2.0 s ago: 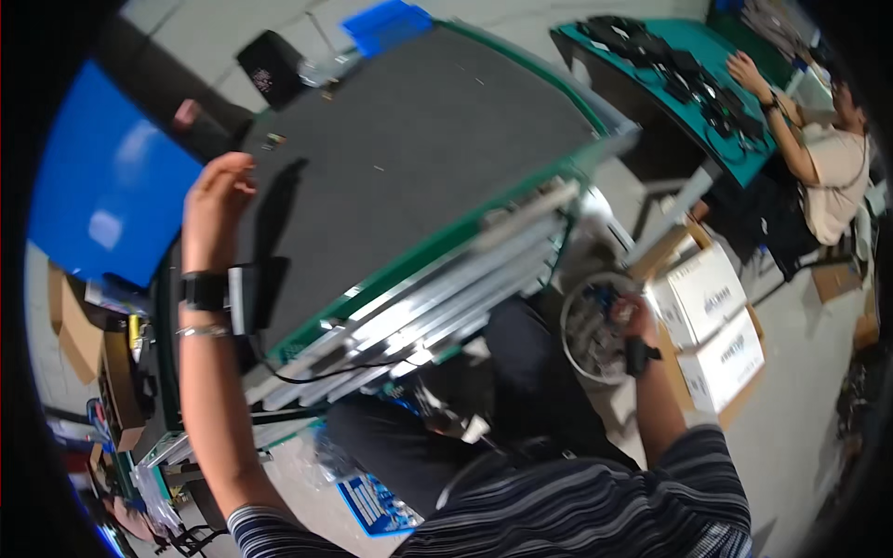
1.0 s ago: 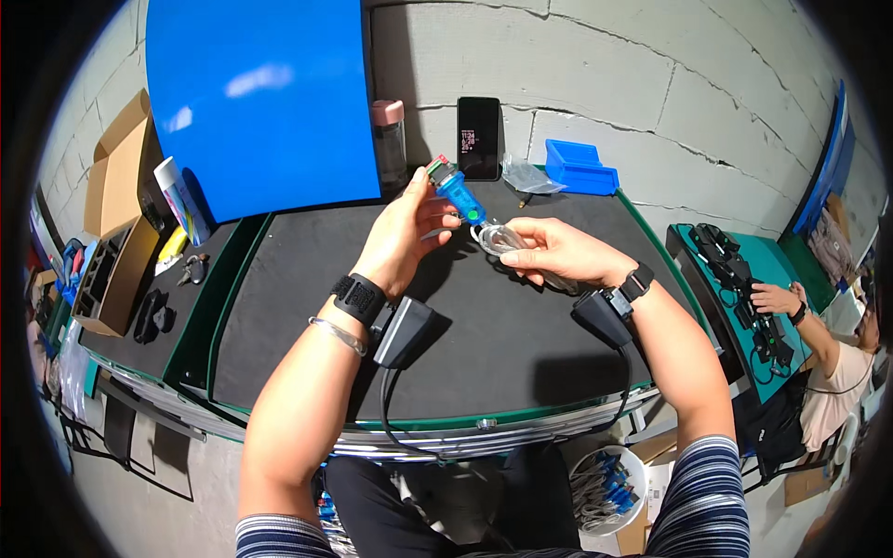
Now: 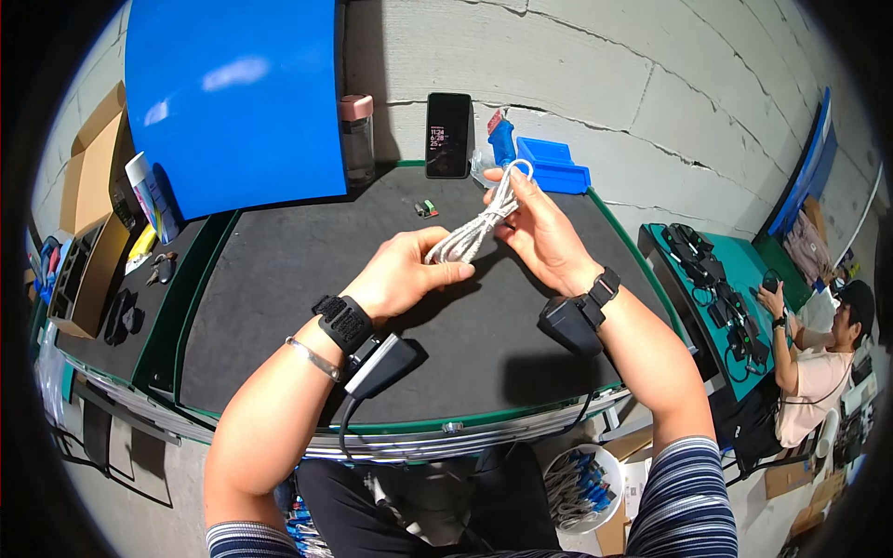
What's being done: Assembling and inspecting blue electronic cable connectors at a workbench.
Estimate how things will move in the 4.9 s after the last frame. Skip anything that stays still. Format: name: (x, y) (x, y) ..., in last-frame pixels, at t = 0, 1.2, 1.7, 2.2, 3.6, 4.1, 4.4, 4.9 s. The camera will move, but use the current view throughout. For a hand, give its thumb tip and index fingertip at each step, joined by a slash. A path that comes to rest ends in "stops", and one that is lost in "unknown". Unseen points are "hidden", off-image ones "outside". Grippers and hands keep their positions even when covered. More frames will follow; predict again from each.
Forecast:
coiled silver cable with blue connector: (497, 206) (504, 195) (531, 239) (516, 211) (490, 231) (483, 240) (479, 246) (481, 250)
small red and green terminal adapter: (497, 120) (535, 96) (445, 137) (436, 179) (383, 187) (438, 234) (433, 241) (431, 243)
left hand: (473, 273)/(459, 265) (451, 227)/(464, 253) (402, 175)/(443, 195) (440, 199)/(430, 177) (407, 203)/(386, 174) (447, 256)/(442, 218) (442, 263)/(441, 225) (441, 266)/(437, 229)
right hand: (518, 174)/(490, 176) (519, 180)/(492, 164) (513, 201)/(498, 227) (520, 215)/(509, 195) (472, 247)/(468, 216) (472, 257)/(463, 224) (471, 262)/(462, 230) (468, 264)/(459, 234)

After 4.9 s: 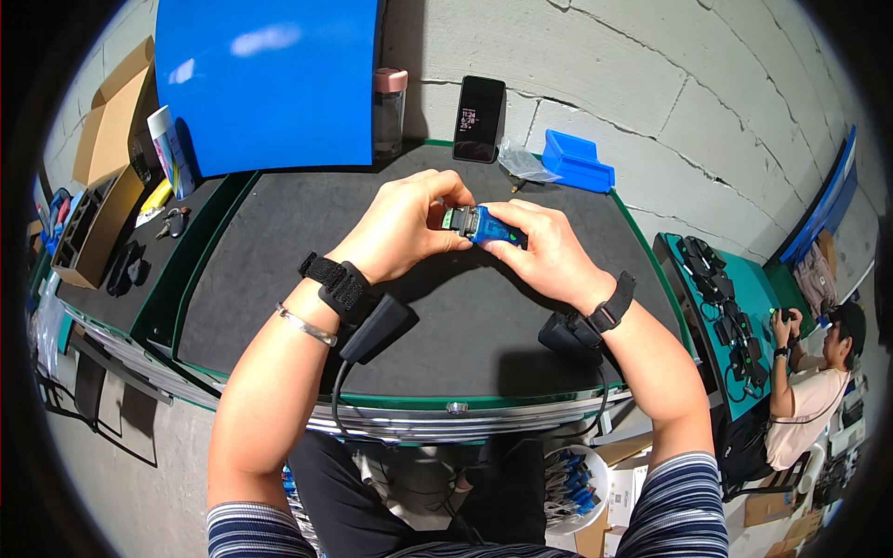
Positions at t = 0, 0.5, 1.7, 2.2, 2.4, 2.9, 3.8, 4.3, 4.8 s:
coiled silver cable with blue connector: (504, 233) (500, 233) (539, 207) (531, 200) (529, 200) (509, 195) (505, 192) (507, 187) (499, 186)
small red and green terminal adapter: (455, 219) (458, 222) (603, 136) (597, 146) (595, 145) (600, 171) (607, 211) (604, 189) (596, 214)
left hand: (462, 244)/(463, 206) (465, 247)/(468, 207) (464, 242)/(450, 234) (475, 242)/(463, 234) (480, 219)/(474, 235) (465, 240)/(455, 205) (470, 239)/(459, 207) (492, 256)/(479, 228) (467, 245)/(457, 211)
right hand: (490, 245)/(483, 214) (488, 246)/(481, 216) (570, 153)/(547, 149) (551, 166)/(529, 181) (548, 167)/(526, 178) (536, 175)/(510, 183) (507, 202)/(494, 211) (502, 200)/(494, 217) (504, 198)/(488, 220)

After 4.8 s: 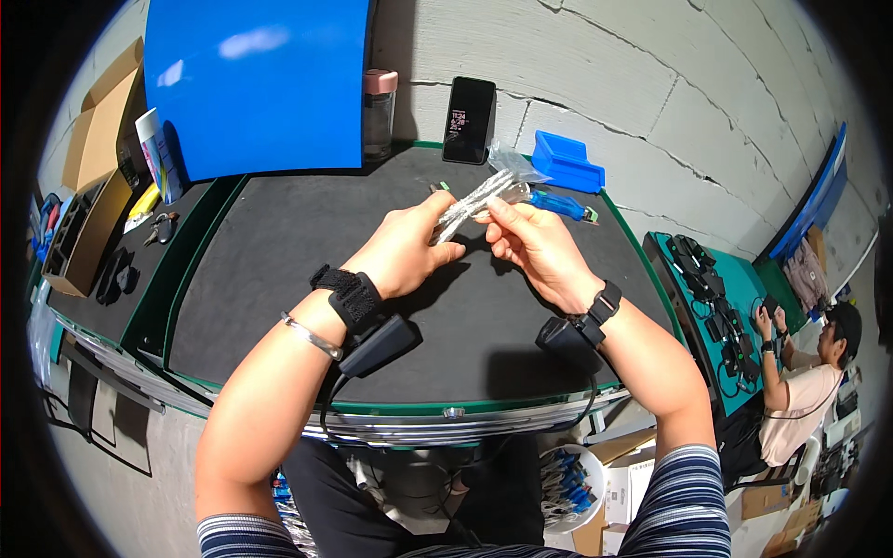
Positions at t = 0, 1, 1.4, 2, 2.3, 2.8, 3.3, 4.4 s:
coiled silver cable with blue connector: (491, 188) (500, 188) (506, 188) (493, 196) (496, 222) (492, 208) (502, 218) (482, 214)
small red and green terminal adapter: (589, 215) (581, 181) (585, 163) (584, 152) (565, 144) (583, 147) (540, 102) (462, 107)
left hand: (460, 248)/(449, 213) (481, 244)/(460, 236) (497, 236)/(475, 260) (486, 278)/(476, 289) (494, 324)/(498, 330) (494, 304)/(492, 290) (442, 171)/(463, 177) (455, 179)/(468, 177)
right hand: (497, 200)/(481, 223) (516, 188)/(493, 193) (523, 193)/(495, 183) (498, 205)/(483, 192) (514, 221)/(475, 209) (504, 207)/(479, 190) (517, 195)/(485, 173) (470, 241)/(459, 223)

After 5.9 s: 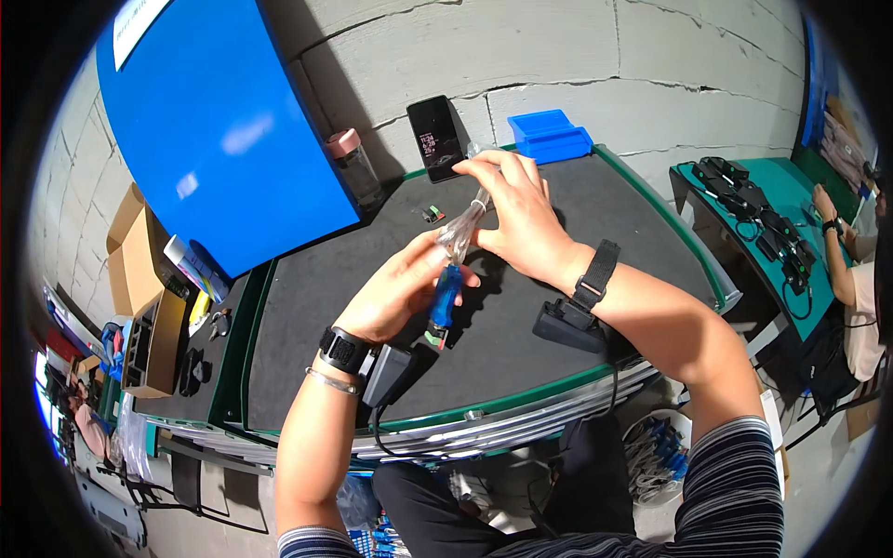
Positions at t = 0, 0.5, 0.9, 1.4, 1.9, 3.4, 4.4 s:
coiled silver cable with blue connector: (458, 240) (429, 191) (417, 203) (404, 228) (309, 320) outside hidden
small red and green terminal adapter: (434, 338) (355, 261) (325, 150) (311, 190) hidden hidden hidden
left hand: (436, 243)/(465, 237) (332, 201)/(397, 189) (358, 207)/(387, 201) (388, 215)/(415, 220) (247, 323)/(275, 306) outside (398, 537)/(394, 536)
right hand: (474, 229)/(464, 171) (464, 214)/(472, 202) (455, 216)/(437, 248) (452, 227)/(433, 272) (455, 271)/(445, 277) (512, 217)/(502, 209) (697, 457)/(698, 459)

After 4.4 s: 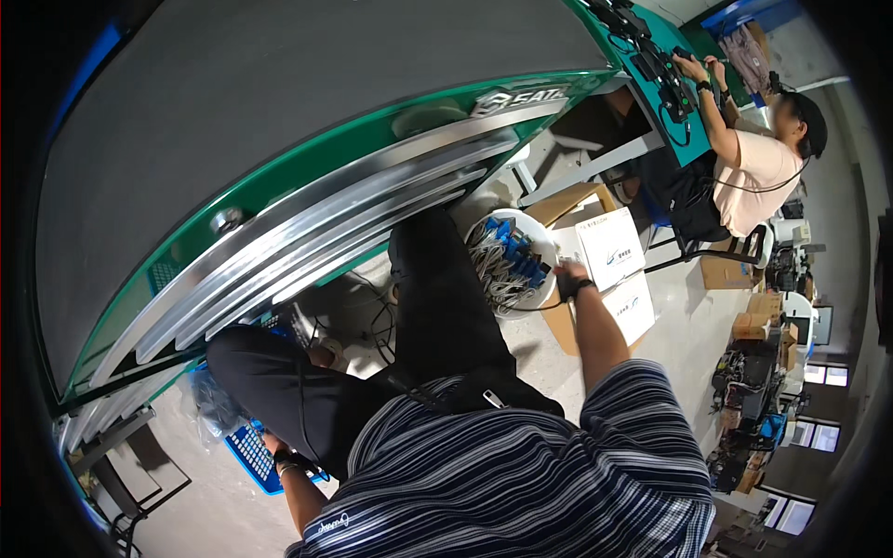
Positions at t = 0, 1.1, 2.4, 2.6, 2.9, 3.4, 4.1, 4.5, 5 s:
coiled silver cable with blue connector: hidden (559, 233) outside outside outside outside outside outside outside
small black-backed terminal adapter: hidden hidden hidden (172, 14) (161, 1) (162, 1) hidden hidden outside
right hand: (554, 266)/(554, 268) (567, 223)/(564, 220) unknown

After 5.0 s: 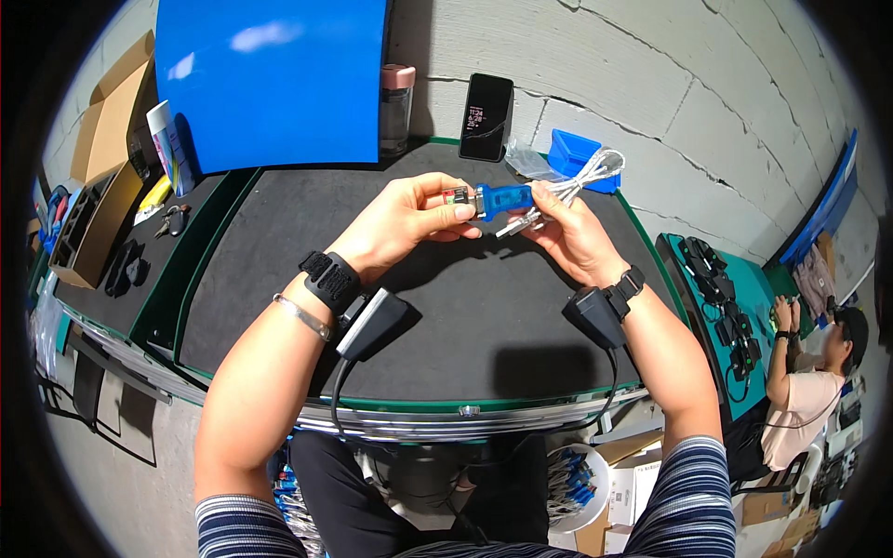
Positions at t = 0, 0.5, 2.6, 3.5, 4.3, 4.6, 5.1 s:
coiled silver cable with blue connector: (544, 195) (539, 202) (520, 245) (521, 189) (519, 204) (508, 217) (514, 219)
small black-backed terminal adapter: (459, 197) (456, 205) (543, 357) (625, 152) (572, 123) (569, 136) (559, 128)
left hand: (472, 208)/(475, 198) (470, 215)/(472, 206) (471, 206)/(463, 178) (455, 183)/(454, 209) (494, 267)/(480, 250) (491, 287)/(479, 266) (501, 283)/(488, 270)
right hand: (540, 185)/(527, 197) (531, 191)/(516, 199) (524, 193)/(490, 258) (537, 188)/(499, 185) (508, 208)/(492, 208) (508, 203)/(501, 221) (526, 193)/(509, 214)

